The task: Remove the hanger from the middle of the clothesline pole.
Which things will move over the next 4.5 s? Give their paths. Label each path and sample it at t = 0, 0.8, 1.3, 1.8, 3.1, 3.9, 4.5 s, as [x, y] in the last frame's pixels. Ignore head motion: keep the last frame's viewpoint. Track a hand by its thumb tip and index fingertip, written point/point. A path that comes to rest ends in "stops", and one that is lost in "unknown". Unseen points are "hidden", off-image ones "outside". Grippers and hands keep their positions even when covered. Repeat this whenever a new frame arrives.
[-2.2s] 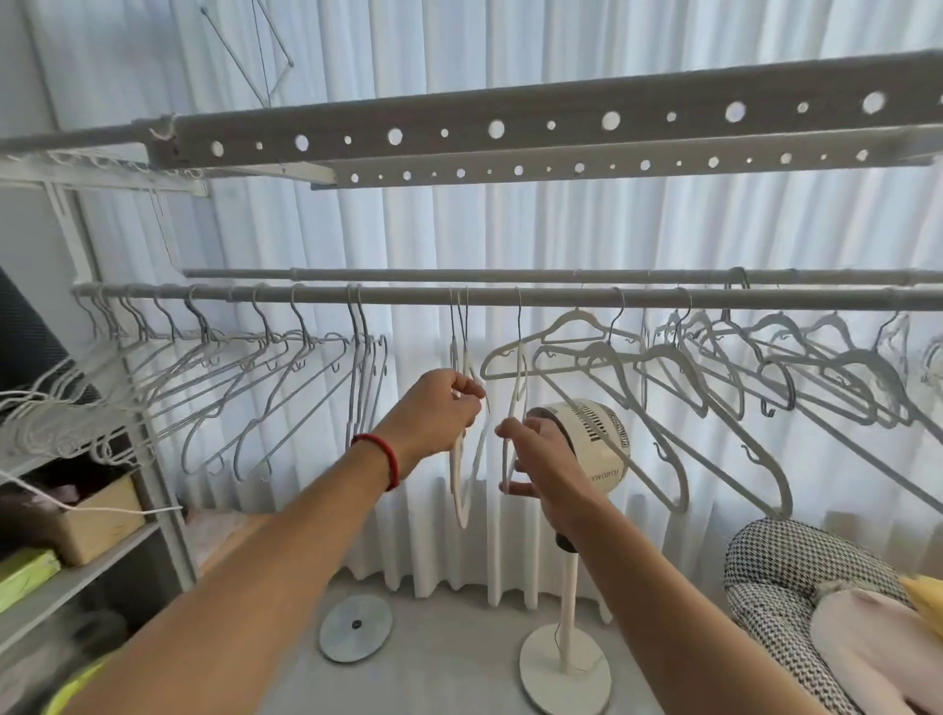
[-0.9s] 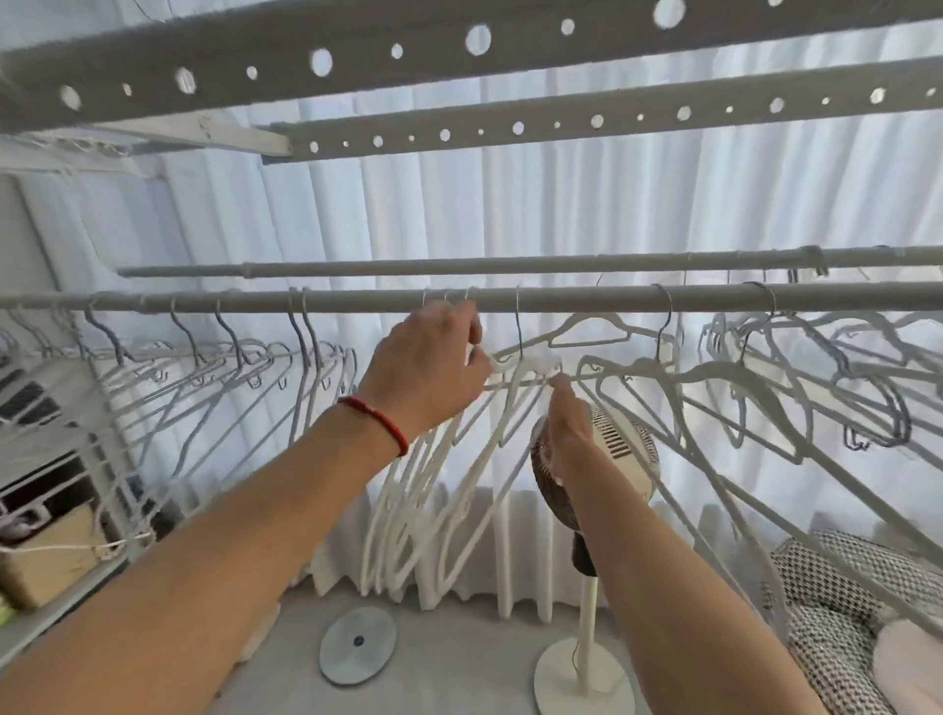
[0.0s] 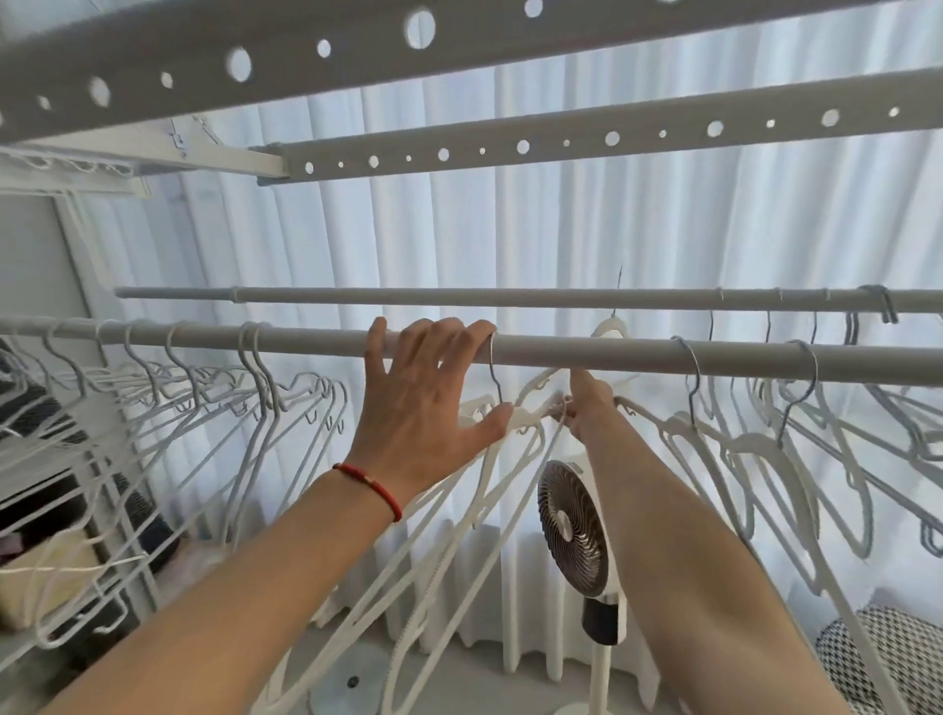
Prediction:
bunch of white plastic hangers: [383, 545] [360, 502] [384, 544] [382, 513] stops
white plastic hanger: [471, 523] [455, 485] [438, 545] [442, 526] stops
white plastic hanger: [597, 369] [589, 430] [553, 560] outside outside outside outside
left hand: [508, 401]/[484, 335] [489, 413]/[486, 333] [469, 418]/[484, 314] [624, 535]/[574, 467] [592, 585]/[638, 605] outside [399, 684]/outside
right hand: [563, 355]/[562, 385] [571, 396]/[574, 428] [543, 510]/[542, 540] outside outside outside outside

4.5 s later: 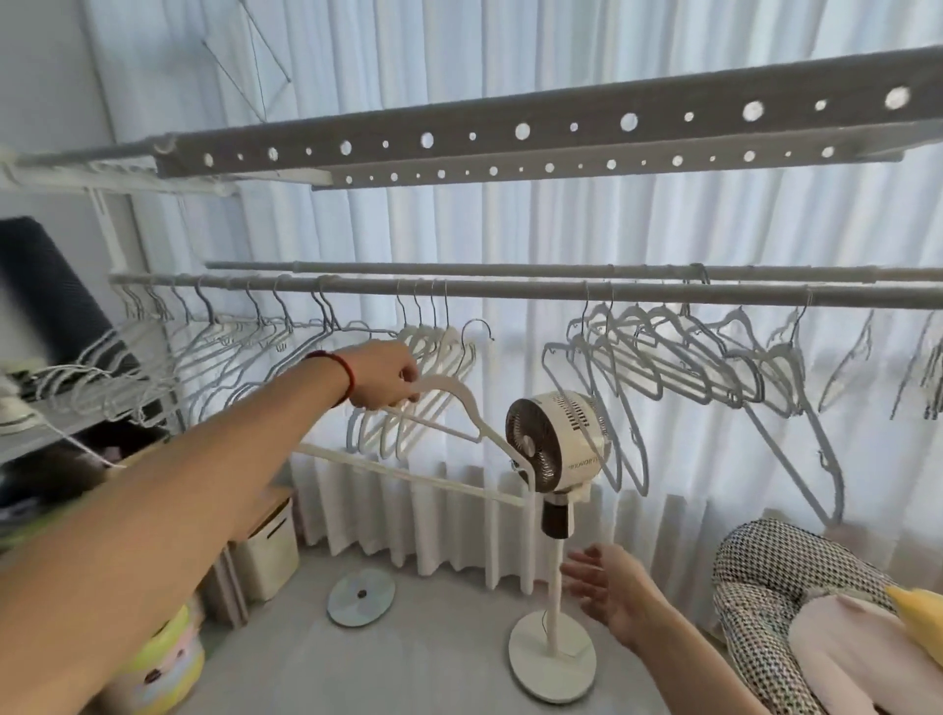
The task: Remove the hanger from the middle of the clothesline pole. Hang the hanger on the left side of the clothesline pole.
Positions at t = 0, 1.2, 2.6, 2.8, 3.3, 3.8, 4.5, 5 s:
white plastic hanger: [427, 435] [503, 373] stops
pair of beige plastic hangers: [601, 395] [606, 389] [545, 379] [549, 383] [569, 396] stops
pair of white plastic hangers: hidden [683, 349] [636, 392] [656, 448] [689, 625] [622, 650] [611, 474] [608, 387]
left hand: [412, 388]/[408, 406] [638, 370]/[643, 367] [615, 379]/[611, 383] [600, 402]/[599, 407] [606, 589]/[601, 559] [573, 629]/[560, 630] [645, 449]/[659, 477] [625, 345]/[638, 362]
right hand: [586, 559]/[566, 568] [648, 353]/[680, 345] [623, 395]/[616, 412] [640, 445]/[648, 460] [720, 629]/[731, 668] [776, 701]/outside [664, 463]/[637, 489] [673, 433]/[650, 453]

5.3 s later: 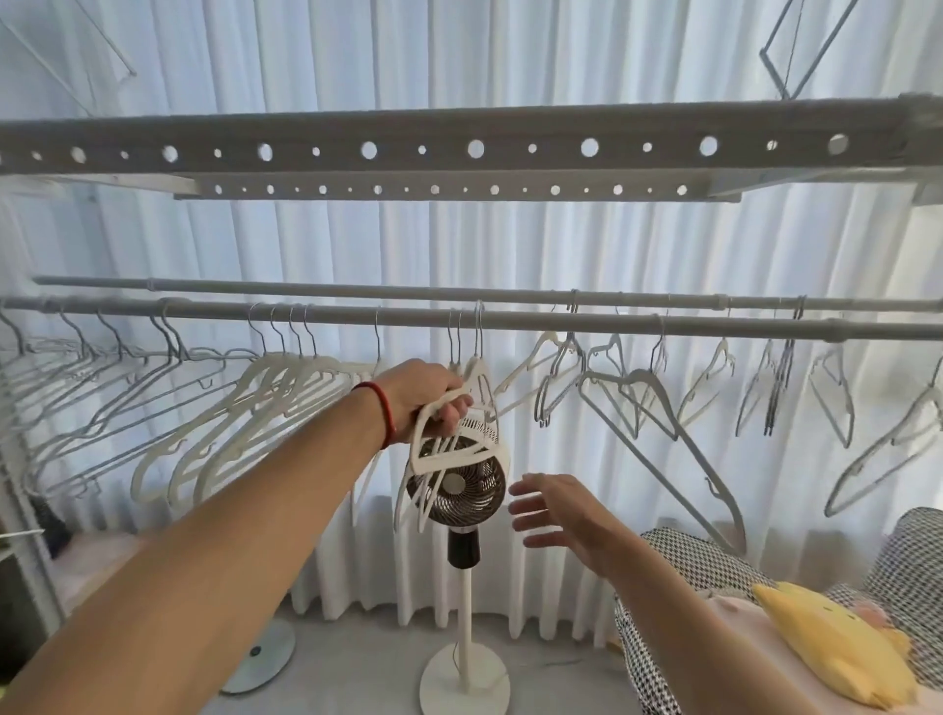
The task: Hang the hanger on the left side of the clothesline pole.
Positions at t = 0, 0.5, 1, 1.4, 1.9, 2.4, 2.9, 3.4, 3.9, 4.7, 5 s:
pair of white plastic hangers: [464, 427] [441, 438] [470, 432] [470, 425] [477, 413] [483, 410] [480, 411] [467, 440] stops
white plastic hanger: [533, 369] [533, 369] [533, 369] [542, 368] [541, 365] [546, 368] [548, 453] [545, 582] [539, 691] [518, 457] [499, 415]
left hand: [461, 386]/[471, 405] [439, 424]/[431, 443] [488, 374]/[473, 383] [467, 415]/[449, 372] [444, 406]/[449, 362] [451, 402]/[456, 362] [429, 416]/[443, 369] [492, 545]/[495, 539] [475, 650]/[456, 647] [516, 420]/[514, 446] [487, 379]/[489, 400]
right hand: [527, 480]/[511, 499] [519, 393]/[512, 396] [511, 360]/[512, 373] [501, 362]/[510, 385] [506, 359]/[512, 380] [533, 340]/[529, 376] [534, 444]/[549, 489] [530, 553]/[539, 594] [594, 686]/outside [590, 637]/[577, 629] [592, 596]/[579, 594]

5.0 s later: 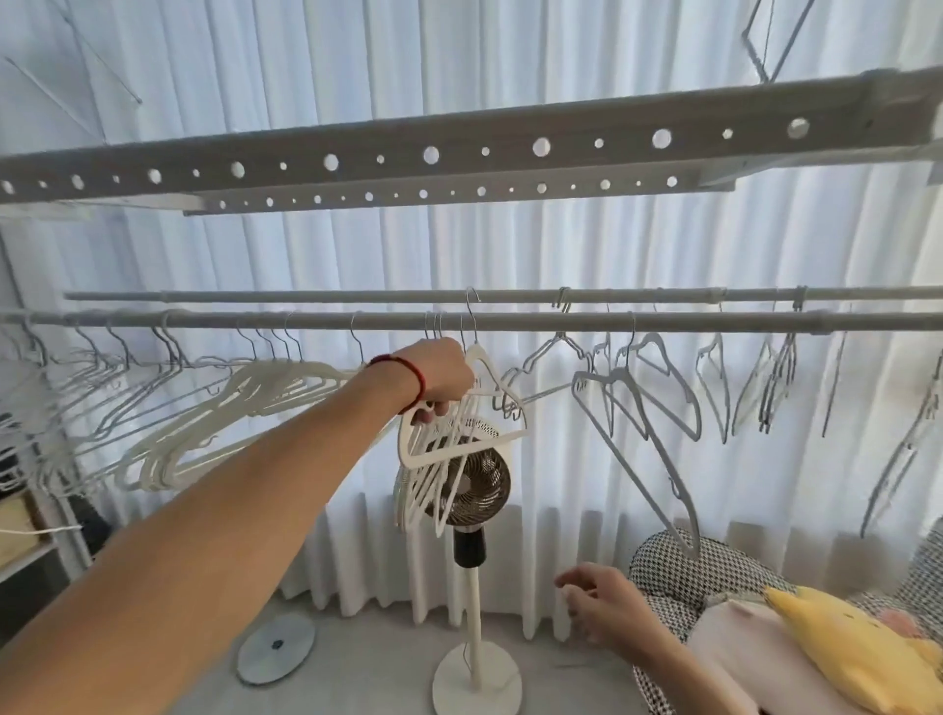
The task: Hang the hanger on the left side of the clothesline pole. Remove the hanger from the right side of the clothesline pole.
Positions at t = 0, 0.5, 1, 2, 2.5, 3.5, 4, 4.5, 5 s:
white plastic hanger: [464, 413] [436, 440] [439, 442] [456, 433] stops
bunch of metal wire hangers: [548, 372] [548, 372] [546, 370] [572, 368] [558, 388] outside outside outside outside
left hand: [447, 378]/[450, 398] [427, 396]/[428, 405] [427, 402]/[426, 414] [535, 371]/[529, 366] [503, 416]/[509, 392] outside/[425, 686] outside outside outside
right hand: [566, 593]/[553, 590] [529, 409]/[535, 426] [487, 356]/[506, 382] [554, 349]/[562, 374] [542, 368]/[562, 404] outside outside outside [8, 517]/[1, 514]

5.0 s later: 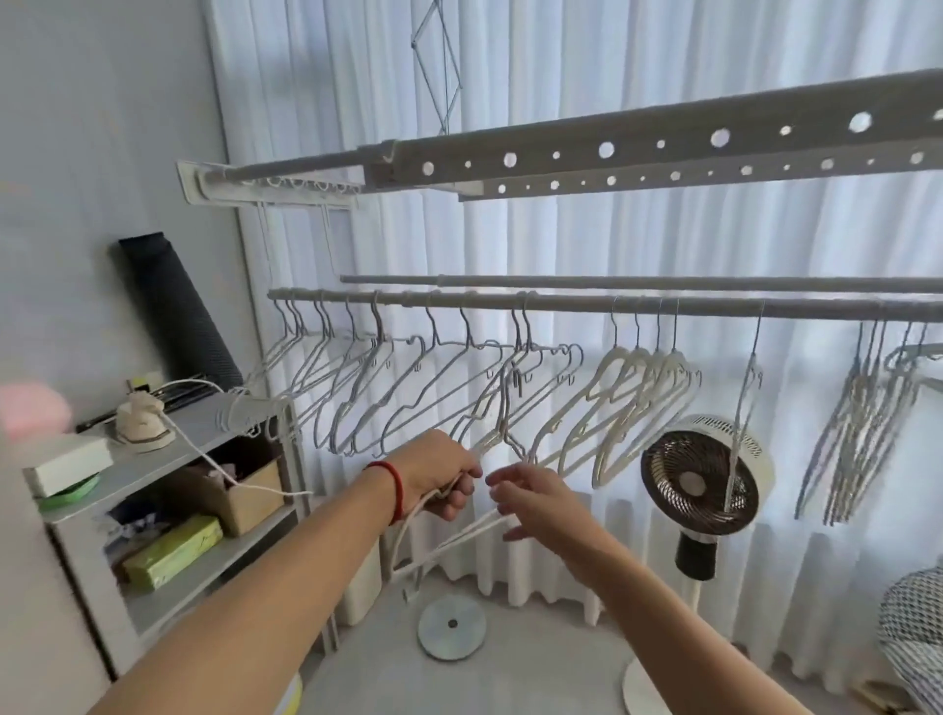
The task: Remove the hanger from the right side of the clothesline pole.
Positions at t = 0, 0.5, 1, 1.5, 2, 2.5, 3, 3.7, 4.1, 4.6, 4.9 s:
bunch of metal wire hangers: [471, 494] [530, 399] [542, 406] [533, 396] stops
left hand: [473, 464]/[480, 474] [523, 354]/[528, 363] [523, 369]/[531, 380] [719, 383]/[717, 343] outside outside outside outside outside outside outside
right hand: [498, 489]/[487, 485] [551, 436]/[537, 429] [551, 441]/[537, 432] [743, 468]/[724, 453] outside outside outside outside outside outside outside

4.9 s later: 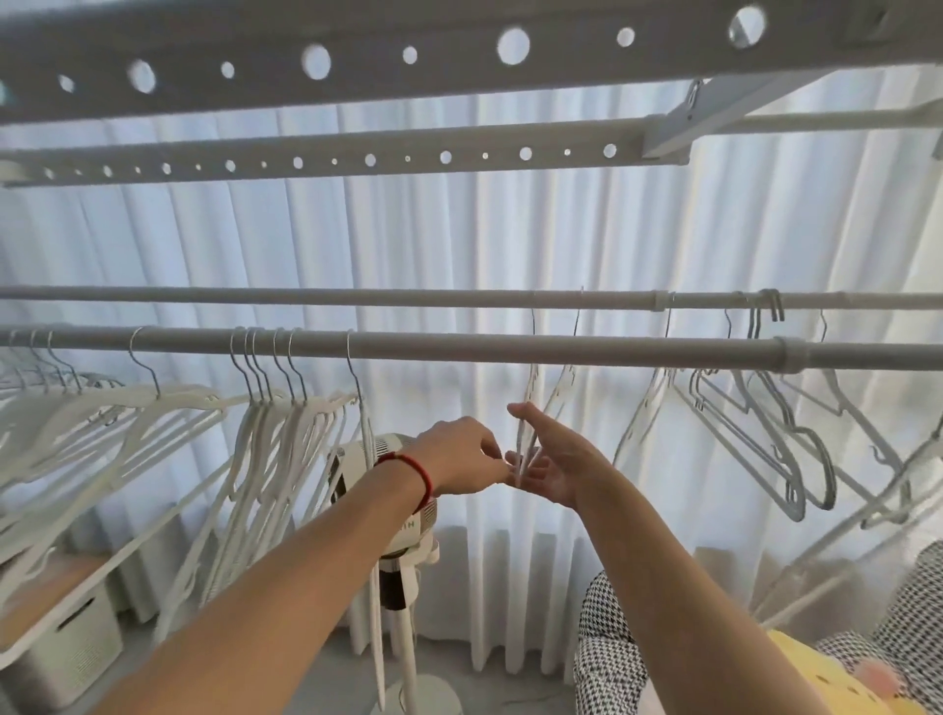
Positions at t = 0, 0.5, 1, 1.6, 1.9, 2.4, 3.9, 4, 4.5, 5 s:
pair of white plastic hangers: [539, 420] [545, 405] [531, 548] outside outside [437, 648] [443, 531] stops
cream plastic hanger: [862, 531] [862, 531] [862, 531] [862, 531] [862, 531] [862, 531] [885, 524] [886, 520] [932, 563] outside
left hand: [509, 464]/[507, 459] [489, 473]/[493, 467] [447, 543]/[428, 539] outside outside [419, 685]/outside [805, 583]/[758, 549] [823, 598]/[776, 548] outside outside
right hand: [499, 416]/[515, 445] [516, 391]/[539, 427] [501, 567]/[507, 613] outside outside outside/[514, 704] [868, 616]/[854, 573] outside outside outside

